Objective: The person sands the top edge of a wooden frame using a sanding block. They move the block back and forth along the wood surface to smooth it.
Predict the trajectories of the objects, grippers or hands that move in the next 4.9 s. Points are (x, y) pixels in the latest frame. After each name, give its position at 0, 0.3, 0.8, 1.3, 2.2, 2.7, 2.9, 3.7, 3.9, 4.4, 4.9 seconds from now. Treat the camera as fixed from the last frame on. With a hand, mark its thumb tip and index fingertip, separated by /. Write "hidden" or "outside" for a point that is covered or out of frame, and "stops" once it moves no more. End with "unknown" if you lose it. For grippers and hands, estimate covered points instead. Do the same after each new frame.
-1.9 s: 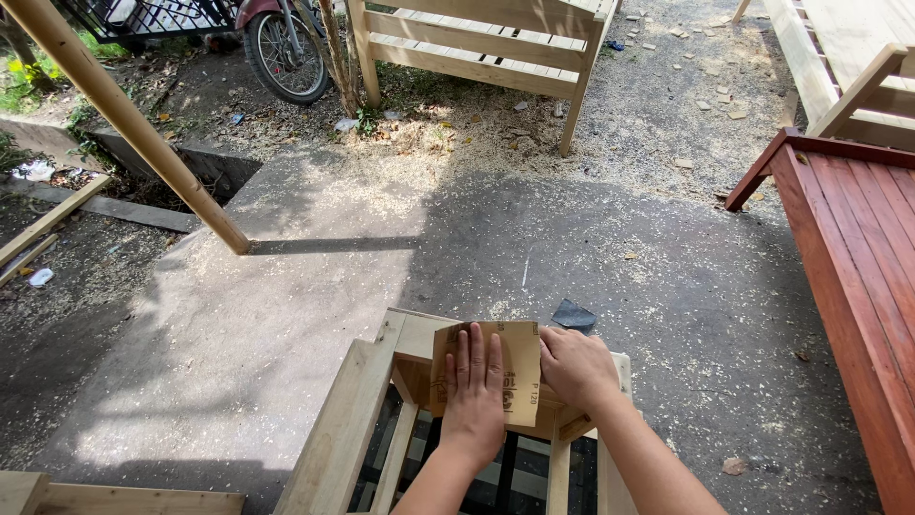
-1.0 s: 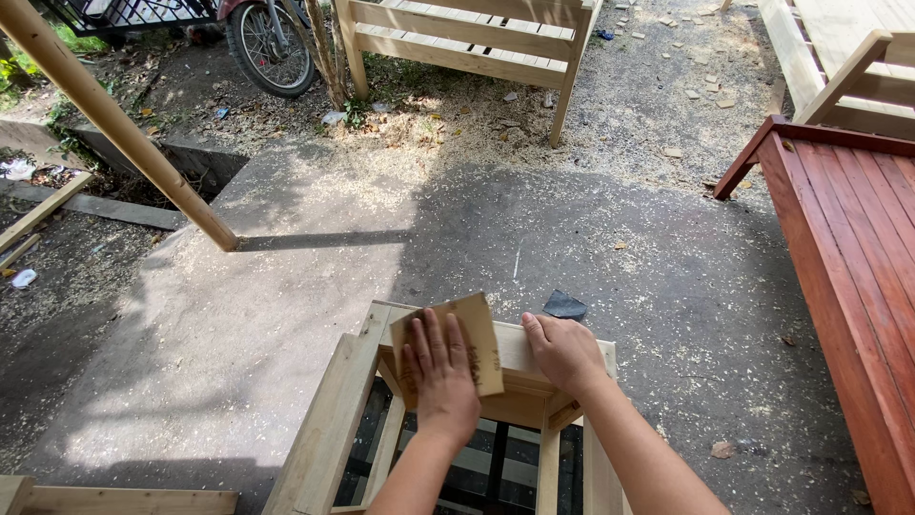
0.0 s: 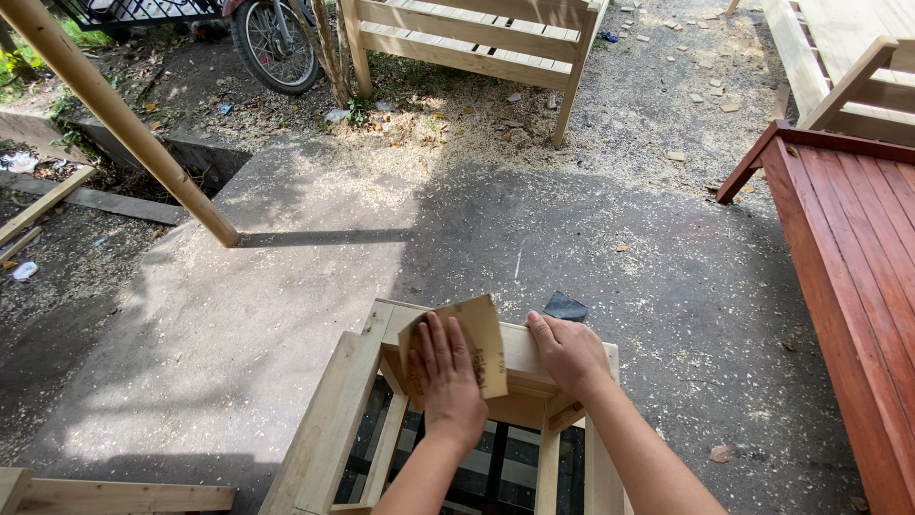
tan sandpaper sheet: (453, 352) (436, 350) (465, 360) (436, 342) (416, 325) (424, 329) (408, 357) (373, 360) (373, 356) (363, 374) (353, 376)
left hand: (460, 382)/(436, 318) (455, 382)/(439, 318) (451, 386)/(458, 315) (469, 362)/(467, 317) (450, 349)/(458, 308) (447, 361)/(467, 314) (441, 378)/(454, 330) (413, 383)/(418, 336) (403, 389)/(406, 335) (399, 399)/(395, 348) (404, 392)/(400, 339)
right hand: (537, 316)/(531, 329) (533, 315)/(530, 328) (533, 316)/(531, 327) (530, 319)/(532, 339) (519, 328)/(526, 354) (522, 329)/(530, 354) (522, 327)/(529, 348) (527, 328)/(534, 351) (525, 329)/(533, 352) (528, 329)/(536, 347) (530, 328)/(538, 344)

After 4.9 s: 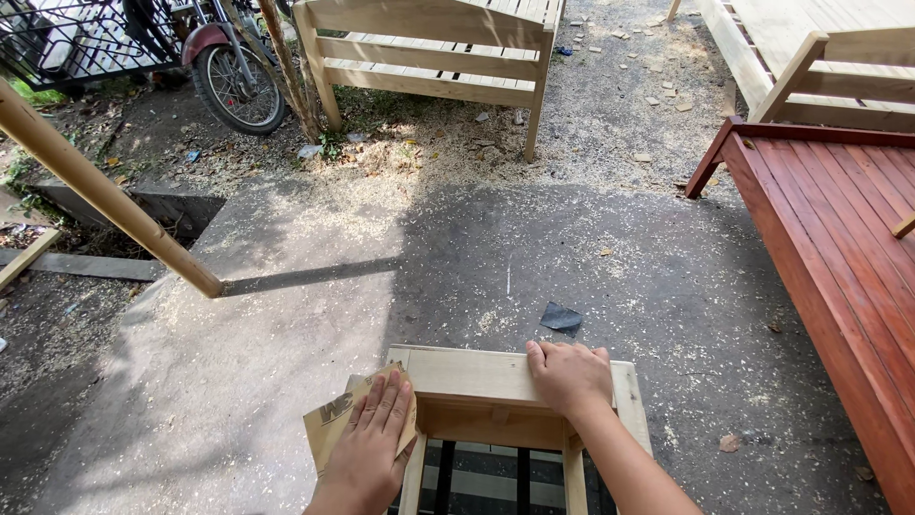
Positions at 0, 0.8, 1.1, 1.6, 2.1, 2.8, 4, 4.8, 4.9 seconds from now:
tan sandpaper sheet: (362, 418) (377, 373) (384, 381) (382, 380) (379, 395) (392, 359) (358, 413) (385, 364) (385, 376)
left hand: (415, 427)/(405, 373) (430, 378)/(411, 338) (429, 386)/(410, 346) (429, 384)/(410, 341) (436, 395)/(419, 347) (445, 363)/(436, 328) (410, 436)/(410, 385) (439, 367)/(429, 331) (437, 385)/(431, 344)

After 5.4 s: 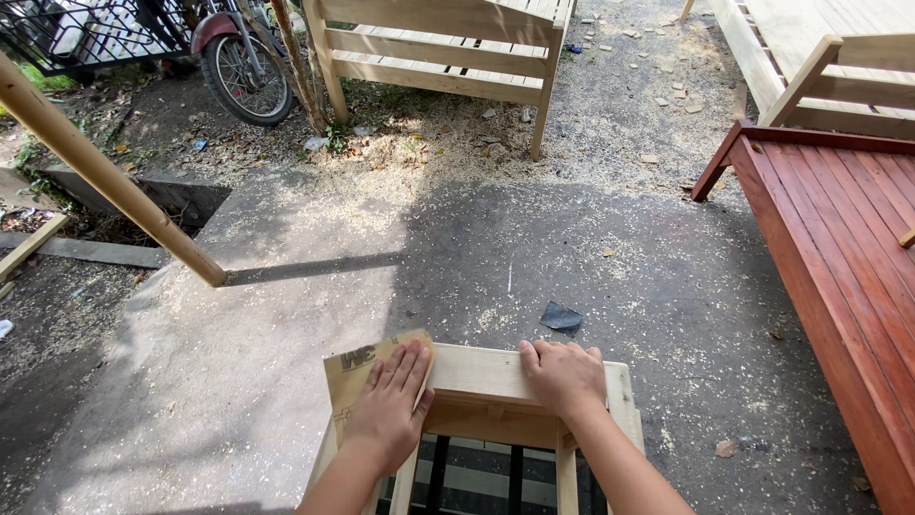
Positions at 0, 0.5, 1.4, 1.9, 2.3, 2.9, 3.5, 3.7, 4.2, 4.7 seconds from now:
tan sandpaper sheet: (376, 381) (371, 370) (379, 355) (422, 362) (427, 366) (390, 357) (365, 362) (438, 369) (361, 363) (381, 354)
left hand: (436, 392)/(426, 345) (422, 370)/(402, 332) (436, 356)/(426, 315) (472, 371)/(467, 333) (454, 382)/(466, 340) (404, 370)/(426, 335) (390, 374)/(405, 333) (450, 385)/(468, 348) (403, 370)/(405, 327) (431, 363)/(426, 323)

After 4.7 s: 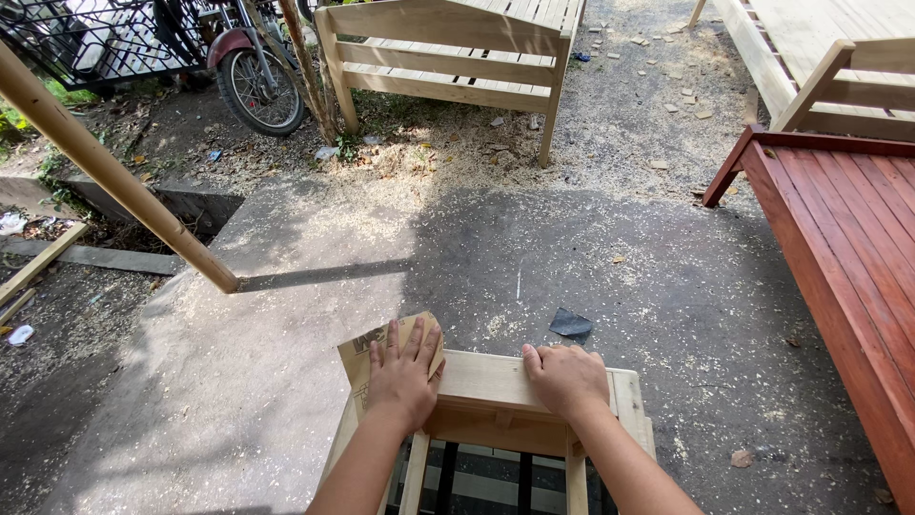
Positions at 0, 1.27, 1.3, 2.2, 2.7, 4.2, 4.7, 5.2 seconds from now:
tan sandpaper sheet: (389, 360) (377, 404) (381, 394) (399, 404) (418, 393) (375, 385) (372, 383) (373, 394)
left hand: (439, 370)/(434, 330) (434, 408)/(410, 362) (436, 397)/(412, 355) (463, 408)/(447, 357) (475, 401)/(455, 355) (427, 391)/(423, 346) (412, 392)/(417, 354) (422, 408)/(422, 361)

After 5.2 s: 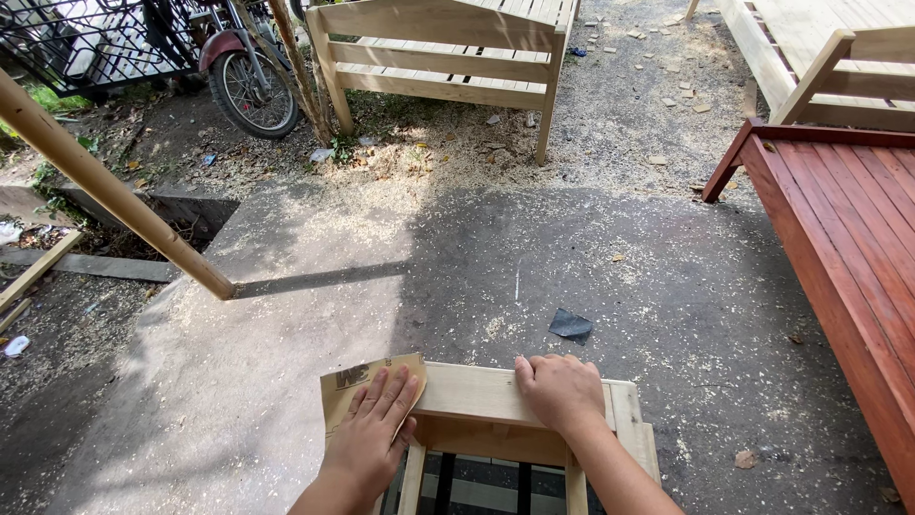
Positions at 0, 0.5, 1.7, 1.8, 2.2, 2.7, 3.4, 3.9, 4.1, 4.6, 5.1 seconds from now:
tan sandpaper sheet: (369, 403) (371, 420) (374, 378) (374, 379) (380, 377) (402, 375) (399, 416) (398, 413) (406, 379) (419, 381) (401, 378)
left hand: (419, 416)/(419, 369) (417, 435)/(413, 383) (426, 379)/(403, 344) (427, 379)/(404, 346) (430, 381)/(412, 344) (450, 384)/(438, 348) (452, 430)/(444, 380) (455, 423)/(446, 373) (455, 389)/(445, 350) (472, 385)/(465, 338) (458, 382)/(449, 342)

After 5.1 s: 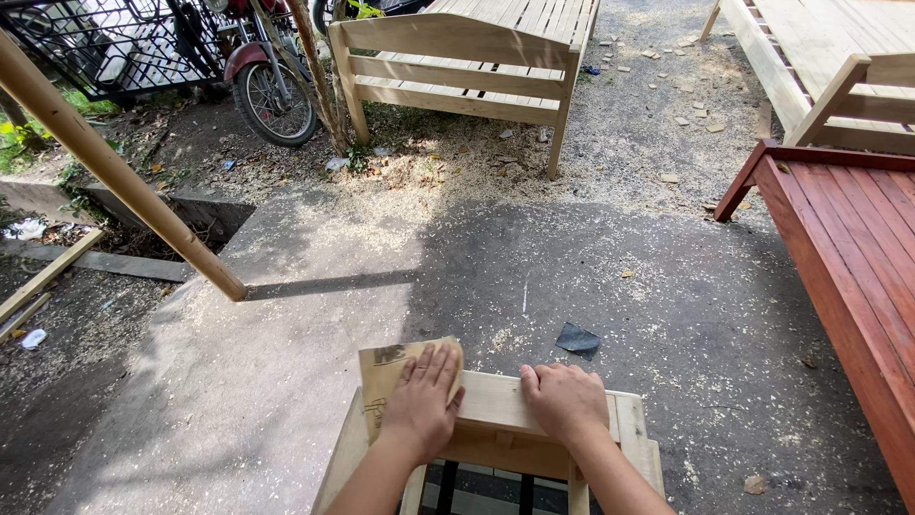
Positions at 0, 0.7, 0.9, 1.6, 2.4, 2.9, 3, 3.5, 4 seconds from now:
tan sandpaper sheet: (407, 383) (385, 373) (387, 378) (359, 450) (402, 367) (386, 380) (380, 368) (386, 374) (386, 393)
left hand: (463, 390)/(456, 350) (428, 388)/(419, 350) (436, 384)/(429, 341) (419, 462)/(403, 407) (429, 362)/(405, 330) (429, 375)/(407, 338) (435, 357)/(415, 323) (441, 372)/(423, 333) (450, 394)/(434, 345)

